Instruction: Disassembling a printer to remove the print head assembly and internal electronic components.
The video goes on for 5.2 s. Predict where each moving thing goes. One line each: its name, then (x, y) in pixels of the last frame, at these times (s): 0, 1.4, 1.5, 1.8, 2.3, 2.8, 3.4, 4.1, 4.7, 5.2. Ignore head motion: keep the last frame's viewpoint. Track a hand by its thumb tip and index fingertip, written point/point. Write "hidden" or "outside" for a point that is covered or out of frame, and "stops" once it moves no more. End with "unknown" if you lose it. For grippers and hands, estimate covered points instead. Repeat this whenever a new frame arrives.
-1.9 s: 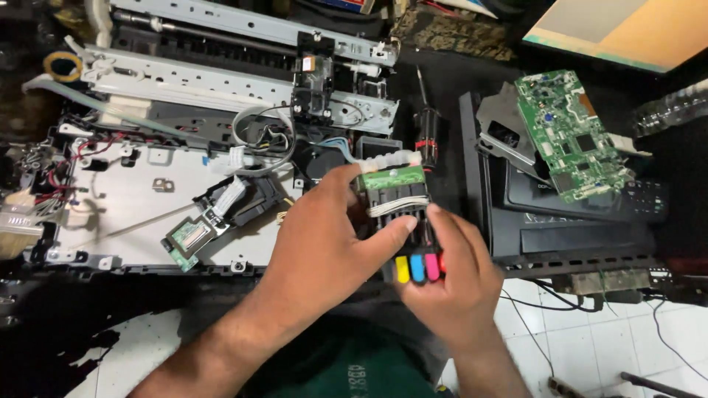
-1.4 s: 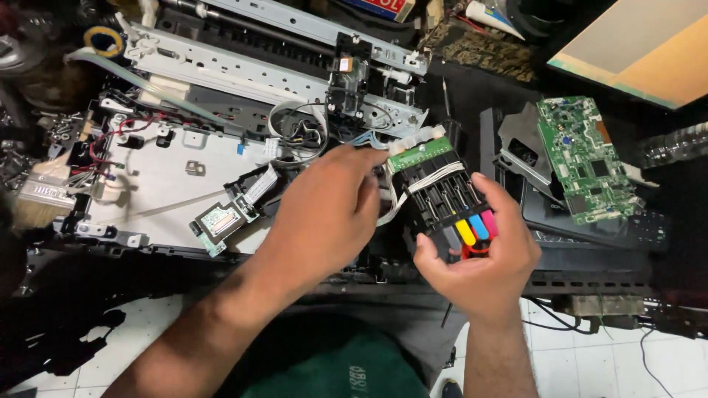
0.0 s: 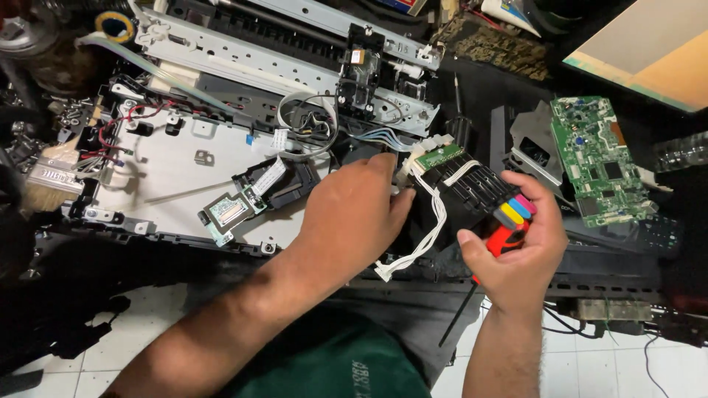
black print head assembly with colored tabs: (462, 186) (469, 217) (471, 219) (426, 220) (421, 220) (409, 207) (403, 205) (396, 213) (396, 211) (390, 216)
long red-handled screwdriver: (496, 243) (474, 290) (475, 291) (478, 293) (484, 296) (470, 278) (470, 277) (501, 270) (482, 250) (474, 236)
left hand: (405, 191)/(385, 184) (399, 162)/(401, 150) (406, 170)/(404, 150) (456, 238)/(419, 177) (426, 240)/(394, 157) (408, 233)/(394, 166) (407, 225)/(392, 162) (410, 240)/(390, 166) (412, 242)/(399, 178) (410, 244)/(395, 175)
right hand: (463, 231)/(504, 178) (447, 261)/(524, 232) (450, 265)/(530, 240) (417, 288)/(467, 268) (440, 277)/(481, 238) (417, 272)/(456, 217) (419, 259)/(456, 220) (457, 256)/(478, 213) (453, 215)/(443, 184) (447, 193)/(426, 181)

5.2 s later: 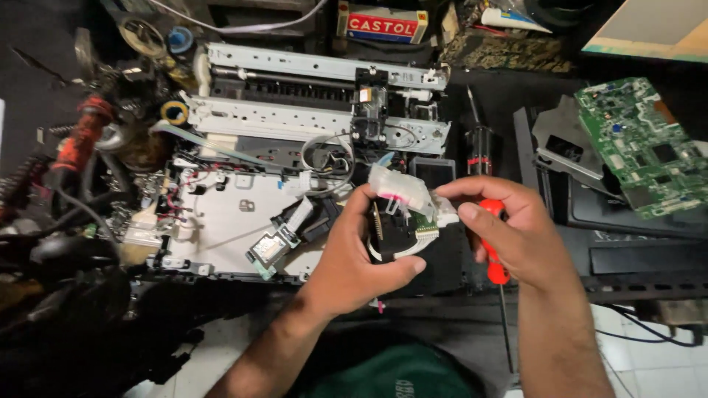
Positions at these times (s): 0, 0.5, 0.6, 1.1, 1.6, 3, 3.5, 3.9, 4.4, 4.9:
black print head assembly with colored tabs: (407, 234) (406, 234) (406, 235) (405, 239) (411, 242) (398, 248) (390, 250) (396, 249) (387, 241) (419, 247)
long red-handled screwdriver: (494, 243) (498, 237) (500, 238) (490, 228) (484, 225) (531, 254) (524, 223) (495, 205) outside (499, 259)
small perforated metal plate: (442, 206) (441, 208) (442, 209) (442, 209) (449, 204) (507, 221) (490, 180) (454, 172) stops
left hand: (424, 259)/(404, 196) (415, 263)/(397, 189) (417, 264)/(401, 192) (415, 266)/(405, 193) (420, 272)/(411, 196) (397, 265)/(386, 207) (387, 264)/(378, 201) (410, 274)/(380, 193) (392, 261)/(358, 196) (426, 257)/(398, 186)
right hand: (460, 205)/(441, 196) (458, 208)/(442, 198) (458, 212)/(442, 199) (457, 216)/(440, 209) (466, 193)/(453, 193) (500, 223)/(501, 206) (487, 189)/(497, 194) (461, 175)/(463, 181) outside (460, 261)/(459, 221)

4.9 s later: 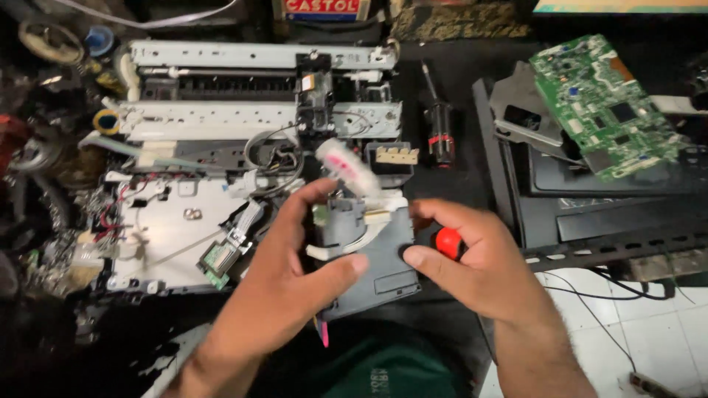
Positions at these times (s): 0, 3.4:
black print head assembly with colored tabs: (363, 241) (334, 214)
long red-handled screwdriver: (448, 243) (557, 80)
left hand: (361, 254)/(336, 179) (323, 265)/(294, 216)
right hand: (410, 250)/(407, 208) (614, 2)/(600, 64)

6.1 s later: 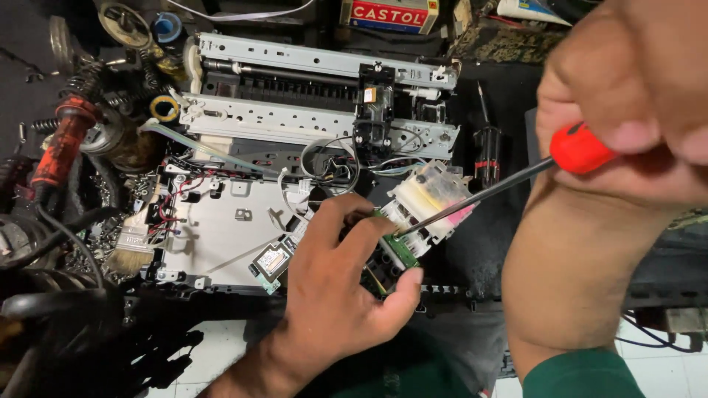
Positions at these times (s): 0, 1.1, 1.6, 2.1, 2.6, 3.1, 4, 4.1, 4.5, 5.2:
black print head assembly with colored tabs: (398, 238) (407, 235) (426, 227) (418, 233) (422, 225) (424, 235) (371, 221) (377, 218) (414, 178) (404, 193)
long red-handled screwdriver: (592, 147) hidden (688, 176) outside (474, 320) (449, 299) (435, 230) (444, 221) (498, 191) (490, 182)
left hand: (415, 268)/(391, 228) (421, 255)/(392, 234) (404, 235)/(387, 246) (380, 226)/(376, 240) (388, 242)/(385, 224) (403, 226)/(385, 235) (262, 267)/(272, 269) (253, 282)/(263, 280) (360, 263)/(346, 267) (371, 297)/(331, 264)

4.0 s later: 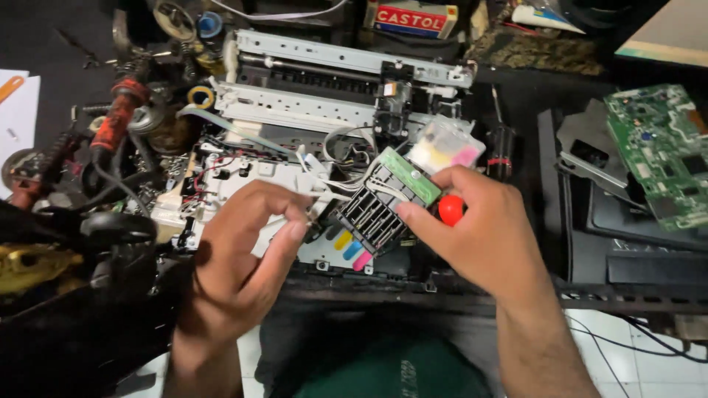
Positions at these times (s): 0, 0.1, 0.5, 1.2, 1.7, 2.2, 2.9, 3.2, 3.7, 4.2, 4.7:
black print head assembly with colored tabs: (389, 199) (395, 196) (431, 161) (423, 171) (420, 182) (401, 194) (428, 191) (422, 196) (420, 203) (416, 202) (420, 210)
long red-handled screwdriver: (450, 209) (459, 200) (512, 174) (504, 161) (457, 191) (503, 213) (513, 206) (503, 213) (702, 155) (664, 174) (647, 162)
left hand: (295, 220)/(302, 225) (285, 234)/(293, 236) (377, 239)/(364, 240) (391, 254)/(356, 223) (414, 223)/(377, 138) (387, 195)/(387, 144) (481, 238)/(407, 134) (476, 250)/(380, 128) (451, 244)/(388, 138) (441, 245)/(409, 134) (444, 245)/(417, 151)
right hand: (402, 209)/(425, 206) (413, 199)/(428, 203) (465, 142)/(459, 129) (449, 152)/(465, 172) (408, 187)/(437, 169) (465, 208)/(455, 175) (458, 218)/(461, 171) (447, 230)/(460, 188) outside (705, 140)/(700, 116) (695, 133)/(695, 128)

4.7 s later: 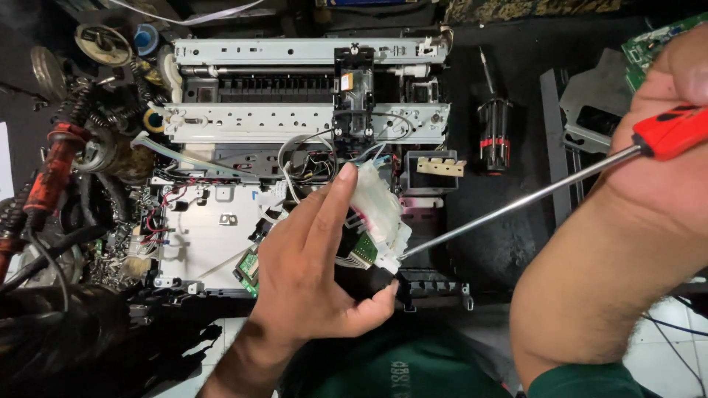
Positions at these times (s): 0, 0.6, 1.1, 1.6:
long red-handled screwdriver: (673, 133) (664, 137) (662, 147) (660, 151)
left hand: (400, 277)/(348, 176) (405, 272)/(350, 180) (408, 271)/(345, 184) (403, 273)/(343, 189)

